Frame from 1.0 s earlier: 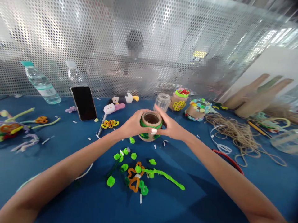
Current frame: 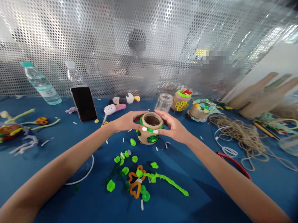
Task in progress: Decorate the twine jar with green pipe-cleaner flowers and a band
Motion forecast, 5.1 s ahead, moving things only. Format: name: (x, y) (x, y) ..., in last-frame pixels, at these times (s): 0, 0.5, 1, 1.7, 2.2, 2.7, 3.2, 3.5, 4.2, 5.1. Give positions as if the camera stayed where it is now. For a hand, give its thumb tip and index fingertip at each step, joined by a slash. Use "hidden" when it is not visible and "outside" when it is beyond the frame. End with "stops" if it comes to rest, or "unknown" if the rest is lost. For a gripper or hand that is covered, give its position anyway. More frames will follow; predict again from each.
twine-wrapped jar with green flowers and band: (150, 129) (150, 129) (145, 131) (146, 131) (143, 132) (147, 133) (145, 133) (146, 133) (148, 134) (148, 134)
long bright green pipe cleaner: (168, 180) (168, 180) (168, 180) (168, 180) (168, 180) (168, 180) (168, 180) (168, 180) (168, 180) (157, 177)
orange pipe-cleaner flower: (137, 181) (137, 181) (137, 181) (137, 181) (137, 181) (137, 181) (137, 181) (137, 181) (137, 181) (131, 184)
small bright green pipe-cleaner coil: (139, 173) (139, 173) (139, 173) (139, 173) (139, 173) (139, 173) (139, 173) (139, 173) (139, 173) (130, 162)
left hand: (147, 129)/(153, 112) (149, 131)/(152, 116) (137, 130)/(134, 124) (143, 130)/(148, 116) (136, 130)/(139, 123) (138, 130)/(143, 124) (139, 129)/(145, 115) (142, 131)/(146, 118) (132, 165)/(138, 150) (136, 178)/(131, 174)
right hand: (155, 131)/(154, 111) (157, 132)/(157, 115) (158, 126)/(155, 110) (147, 136)/(150, 114) (151, 134)/(148, 117) (147, 138)/(147, 117) (153, 132)/(147, 114) (146, 136)/(148, 113) (165, 152)/(160, 144) (140, 174)/(139, 178)

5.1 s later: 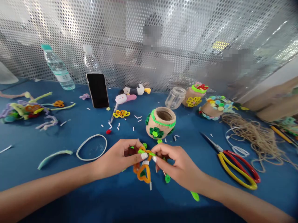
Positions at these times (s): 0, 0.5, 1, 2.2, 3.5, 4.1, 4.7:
long bright green pipe cleaner: (168, 164) (161, 165) (159, 169) (151, 163) (151, 160) (149, 157) (149, 161)
orange pipe-cleaner flower: (143, 166) (136, 162) hidden hidden (127, 157) (132, 173) (137, 165)
left hand: (150, 160)/(145, 157) (142, 159)/(148, 148) (137, 157)/(142, 162) (137, 165)/(143, 161) (139, 163)/(143, 159) (141, 151)/(138, 160) (143, 167)/(147, 164)
right hand: (154, 158)/(152, 162) (148, 165)/(151, 163) (148, 167)/(151, 166) (151, 167)/(156, 169) (154, 158)/(153, 166) (158, 163)/(150, 156) (152, 155)/(153, 168)

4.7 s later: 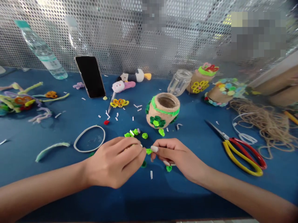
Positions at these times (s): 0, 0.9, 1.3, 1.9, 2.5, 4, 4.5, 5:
long bright green pipe cleaner: (149, 151) (156, 138) (165, 131) (137, 159) (137, 158) (145, 182) (141, 192) (144, 188)
orange pipe-cleaner flower: (136, 156) (143, 144) (126, 122) (129, 136) (121, 130) (8, 112) stops
small bright green pipe-cleaner coil: hidden (137, 145) (118, 124) (130, 145) hidden (152, 146) stops
left hand: (141, 159)/(146, 156) (140, 137)/(138, 135) (119, 121)/(119, 119) (134, 155)/(130, 129) (124, 138)/(125, 128) (120, 180)/(119, 193) (99, 197)/(118, 188) (95, 202)/(112, 190)
right hand: (152, 146)/(154, 159) (162, 136)/(178, 148) (175, 131)/(190, 143) (147, 150)/(129, 144) (152, 149)/(137, 151) (170, 182)/(162, 181) (173, 194)/(161, 190) (181, 180)/(178, 189)

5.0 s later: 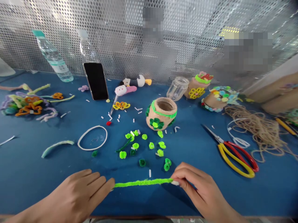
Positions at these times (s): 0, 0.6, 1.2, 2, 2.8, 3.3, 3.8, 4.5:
long bright green pipe cleaner: (143, 183) (145, 179) (145, 176) (146, 168) (144, 162) (151, 168) (143, 162) (144, 163)
left hand: (98, 194)/(114, 185) (135, 183)/(141, 183) (135, 190)/(147, 177) (134, 180)/(144, 172) (136, 168)/(141, 164) (132, 163)/(140, 162) (136, 162)/(139, 160) (134, 174)/(139, 167)
right hand: (177, 176)/(174, 184) (163, 181)/(159, 185) (153, 184)/(154, 191) (153, 162)/(158, 180) (147, 158)/(147, 168) (145, 160)/(147, 166) (148, 162)/(150, 168) (146, 163)/(150, 163)

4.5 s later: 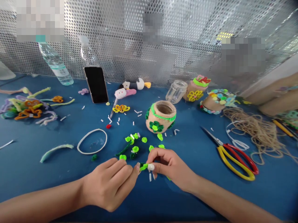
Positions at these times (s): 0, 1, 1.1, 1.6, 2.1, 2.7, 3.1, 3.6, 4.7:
long bright green pipe cleaner: (144, 167) (150, 168) (145, 164) (144, 169) (145, 165) (146, 162) (145, 167) (146, 167) (145, 152)
left hand: (134, 178)/(139, 170) (132, 182)/(141, 173) (130, 179)/(139, 169) (130, 166)/(138, 164) (136, 185)/(143, 172) (133, 170)/(139, 169) (134, 161)/(138, 164) (136, 167)/(143, 169) (130, 153)/(133, 155)
right hand: (146, 167)/(150, 166) (149, 155)/(148, 164) (148, 162)/(149, 165) (150, 169)/(152, 176) (155, 162)/(147, 164) (150, 162)/(151, 165) (150, 169)/(148, 176) (146, 171)/(150, 179) (161, 155)/(155, 154)

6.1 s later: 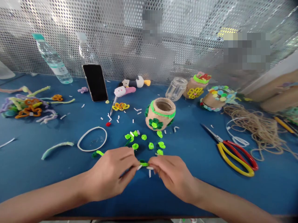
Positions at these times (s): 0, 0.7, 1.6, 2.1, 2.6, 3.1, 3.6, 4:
long bright green pipe cleaner: (143, 165) (141, 161) (145, 167) (144, 162) (134, 175) (144, 167) (145, 170) (146, 167)
left hand: (138, 166)/(137, 172) (137, 161)/(142, 163) (135, 171)/(142, 166) (140, 162)/(143, 168) (141, 155)/(140, 162) (141, 152)/(142, 163) (141, 154)/(139, 165) (144, 161)/(149, 161)
right hand: (153, 164)/(149, 170) (151, 161)/(151, 167) (149, 160)/(155, 173) (148, 159)/(149, 165) (151, 154)/(153, 157) (155, 153)/(161, 160) (156, 153)/(161, 160) (158, 151)/(164, 158)

